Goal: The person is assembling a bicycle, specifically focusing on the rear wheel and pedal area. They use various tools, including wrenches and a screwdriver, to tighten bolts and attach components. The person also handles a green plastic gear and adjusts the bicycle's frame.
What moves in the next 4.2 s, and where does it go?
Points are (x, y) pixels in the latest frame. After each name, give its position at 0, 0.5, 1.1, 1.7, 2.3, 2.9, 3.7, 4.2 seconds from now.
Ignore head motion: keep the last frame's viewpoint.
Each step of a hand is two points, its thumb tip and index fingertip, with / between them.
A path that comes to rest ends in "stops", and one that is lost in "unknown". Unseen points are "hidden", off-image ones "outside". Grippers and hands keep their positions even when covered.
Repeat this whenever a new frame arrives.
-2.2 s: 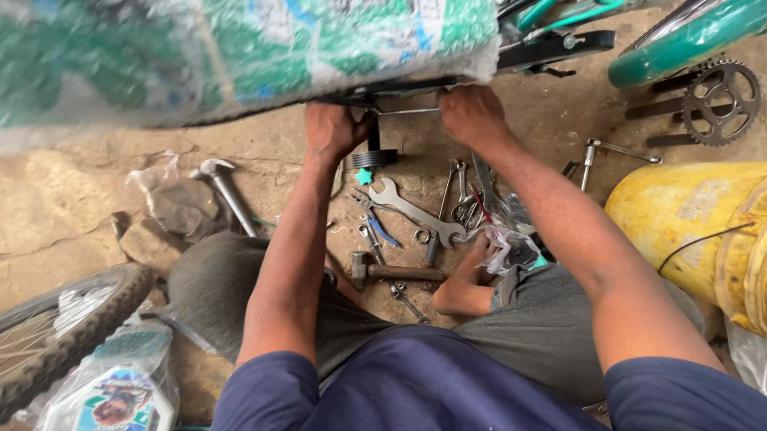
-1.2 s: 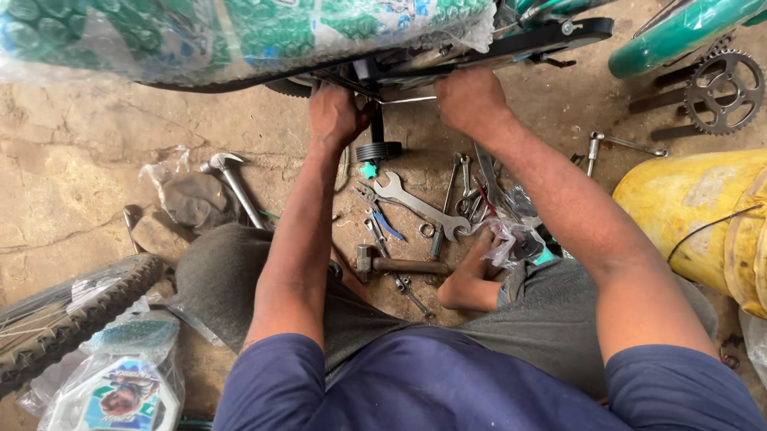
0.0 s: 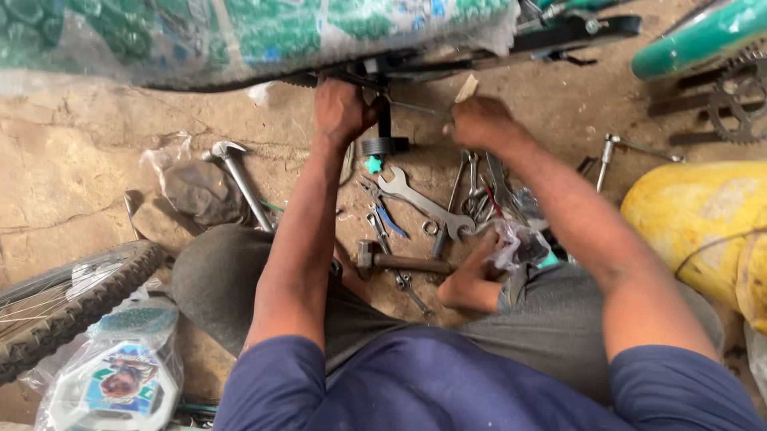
teal child's bicycle with bubble-wrapped seat: (407, 36) (409, 34) (401, 39) (419, 42) (417, 48) (407, 45) stops
slim silver wrench: (419, 108) (417, 86) (401, 87) (425, 112) (416, 115) (408, 118) (410, 115) (412, 113)
left hand: (381, 99)/(367, 76) (379, 99)/(368, 86) (375, 104)/(365, 85) (383, 105)/(372, 86) (357, 111)/(339, 107) (378, 108)/(368, 88) (372, 104)/(363, 88) (376, 102)/(366, 81)
right hand: (449, 128)/(460, 119) (464, 101)/(465, 91) (427, 111)/(431, 108) (468, 98)/(471, 97) (444, 99)/(447, 95) (460, 120)/(466, 115) (444, 104)/(449, 101) (462, 113)/(468, 112)

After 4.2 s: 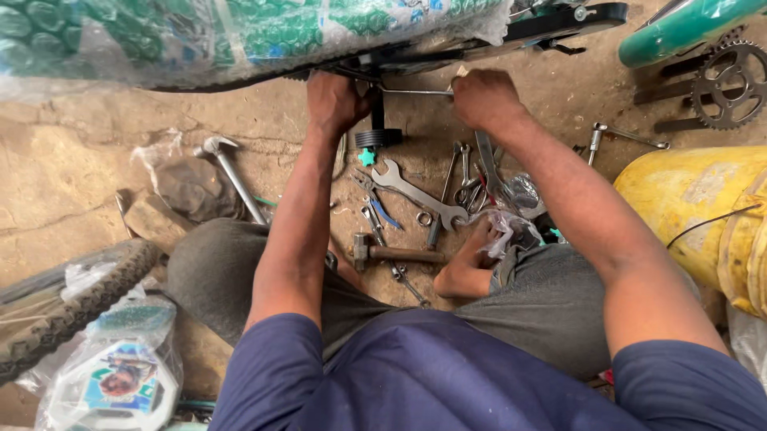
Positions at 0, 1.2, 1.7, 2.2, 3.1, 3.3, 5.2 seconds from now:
teal child's bicycle with bubble-wrapped seat: (407, 30) (392, 29) (398, 39) (404, 49) (398, 40) (397, 39) (422, 97)
slim silver wrench: (418, 92) (431, 85) (436, 122) (436, 122) (436, 122) (436, 122) hidden
green star-shaped plastic cap: (367, 157) (367, 157) (367, 157) (385, 134) (376, 143) (371, 149) hidden
right hand: (461, 100)/(467, 99) (442, 103)/(446, 98) (436, 141)/(442, 129) (380, 150)/(393, 133) (387, 155)/(385, 147) (386, 161)/(375, 144) (462, 121)/(474, 128)

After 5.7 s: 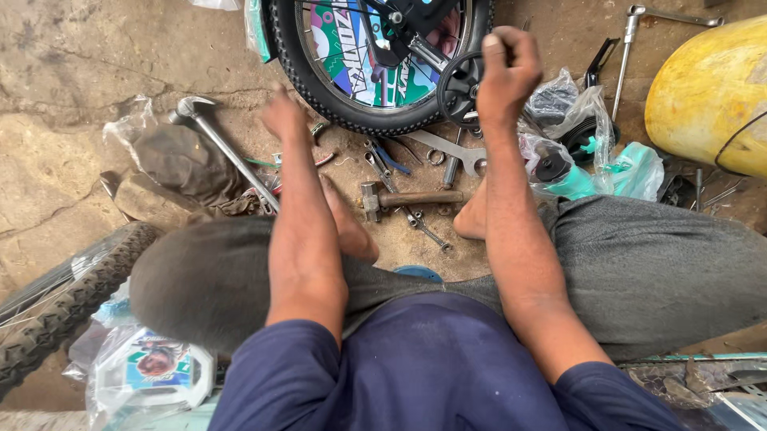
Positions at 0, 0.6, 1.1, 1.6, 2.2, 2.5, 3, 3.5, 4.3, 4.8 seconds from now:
green star-shaped plastic cap: hidden hidden hidden hidden (498, 171) (527, 186) (553, 198) (490, 109) (471, 103) (471, 98)
left hand: (275, 84)/(293, 107) (286, 124)/(332, 109) (340, 143)/(332, 130) (341, 159)/(330, 154) (471, 147)/(471, 138) (483, 152)/(480, 141) (492, 151)/(491, 136) (421, 90)/(421, 90) (443, 80)/(437, 69) (444, 82)/(436, 72)
right hand: (491, 42)/(493, 39) (538, 76)/(535, 78) (561, 57)/(560, 55) (530, 134)/(539, 125) (475, 151)/(483, 126) (493, 164)/(503, 138) (512, 160)/(525, 126) (474, 88)/(486, 70) (471, 92)/(471, 69) (468, 81)/(471, 64)

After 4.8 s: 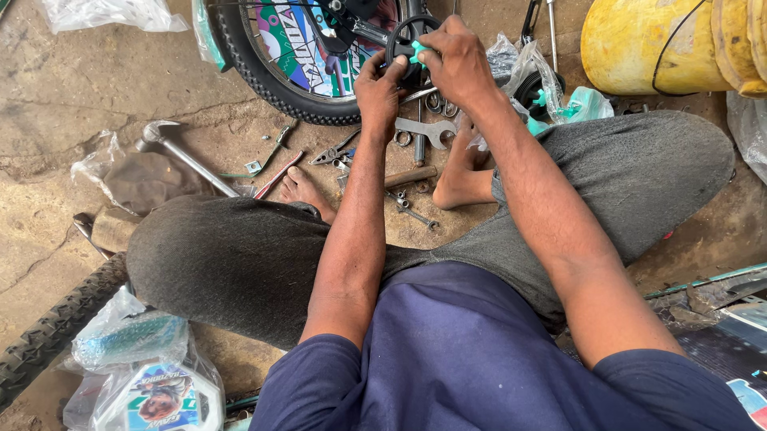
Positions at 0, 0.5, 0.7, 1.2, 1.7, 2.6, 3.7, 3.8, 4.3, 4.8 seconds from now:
teal child's bicycle with bubble-wrapped seat: (333, 30) (333, 30) (333, 30) (333, 30) (333, 30) (333, 30) outside outside outside outside
green star-shaped plastic cap: (418, 53) (423, 57) (416, 59) (417, 57) (422, 58) (421, 122) stops
left hand: (399, 59)/(392, 54) (415, 58)/(390, 48) (425, 62)/(395, 43) (409, 58)/(389, 36) (413, 62)/(393, 46) outside (190, 88)/(208, 91) (196, 96)/(218, 93) (152, 78)/(161, 79) (174, 53)/(190, 55)
right hand: (421, 55)/(421, 38) (420, 73)/(430, 18) (418, 62)/(421, 18) (421, 48)/(424, 18) (431, 51)/(432, 31) outside outside outside outside outside

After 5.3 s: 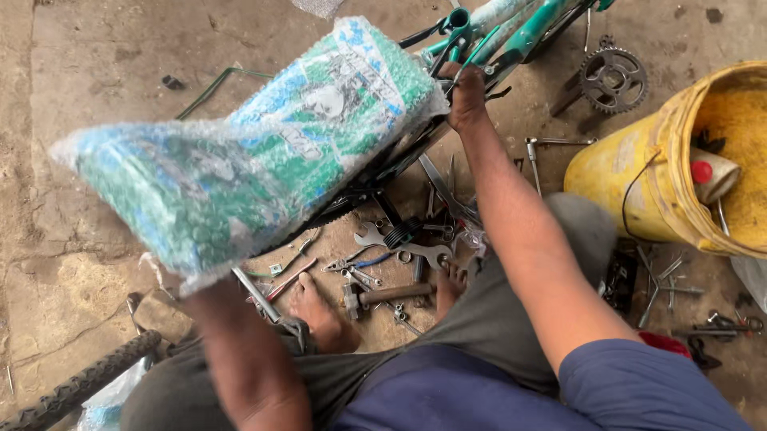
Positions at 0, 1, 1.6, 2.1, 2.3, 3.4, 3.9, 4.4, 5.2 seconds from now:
teal child's bicycle with bubble-wrapped seat: (401, 108) (412, 125) (425, 107) (400, 101) (349, 127) (335, 146) (308, 111) (285, 83) (248, 83)
left hand: (233, 144)/(218, 138) (243, 134)/(200, 80) (249, 118)/(205, 78) (213, 253)/(172, 229) (274, 357)/(233, 327) (335, 224)/(311, 191) unknown
right hand: (461, 64)/(444, 71) (499, 24)/(503, 28) (480, 20)/(487, 20) outside outside (380, 120)/(364, 119) (403, 120)/(399, 114) (316, 158)/(327, 118) (325, 201)/(333, 159)

